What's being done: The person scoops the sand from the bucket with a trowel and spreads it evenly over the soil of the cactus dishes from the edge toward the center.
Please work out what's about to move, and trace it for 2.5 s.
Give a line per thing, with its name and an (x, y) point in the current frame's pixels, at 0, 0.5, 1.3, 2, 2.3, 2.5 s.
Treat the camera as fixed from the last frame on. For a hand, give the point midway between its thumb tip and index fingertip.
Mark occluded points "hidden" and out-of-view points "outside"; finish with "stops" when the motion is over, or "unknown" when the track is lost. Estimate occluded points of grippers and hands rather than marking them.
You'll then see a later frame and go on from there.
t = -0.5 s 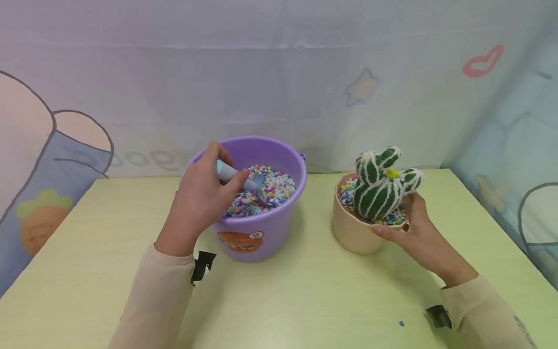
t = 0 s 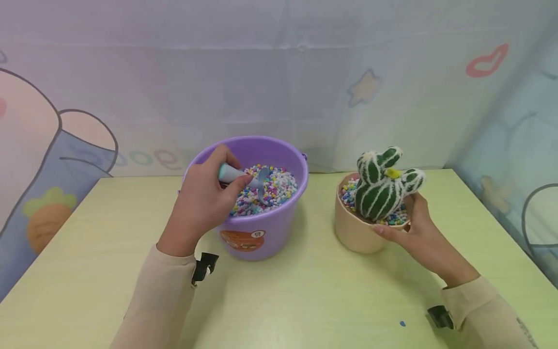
light blue plastic trowel: (248, 178) (243, 168) (233, 174) (246, 168) (237, 171) (240, 172)
left hand: (244, 175) (236, 167) (245, 178) (255, 161) (231, 154) (233, 158)

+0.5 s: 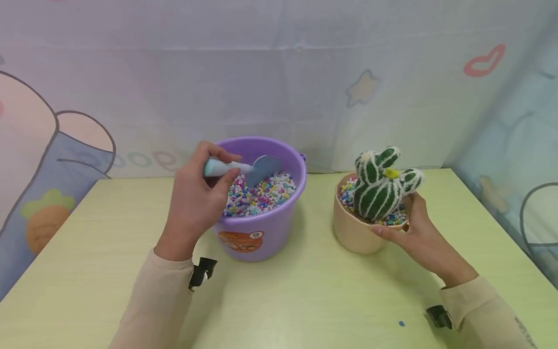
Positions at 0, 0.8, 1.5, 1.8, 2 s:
light blue plastic trowel: (242, 169) (231, 175) (244, 168) (235, 172) (238, 172)
left hand: (234, 168) (243, 179) (253, 161) (228, 155) (231, 159)

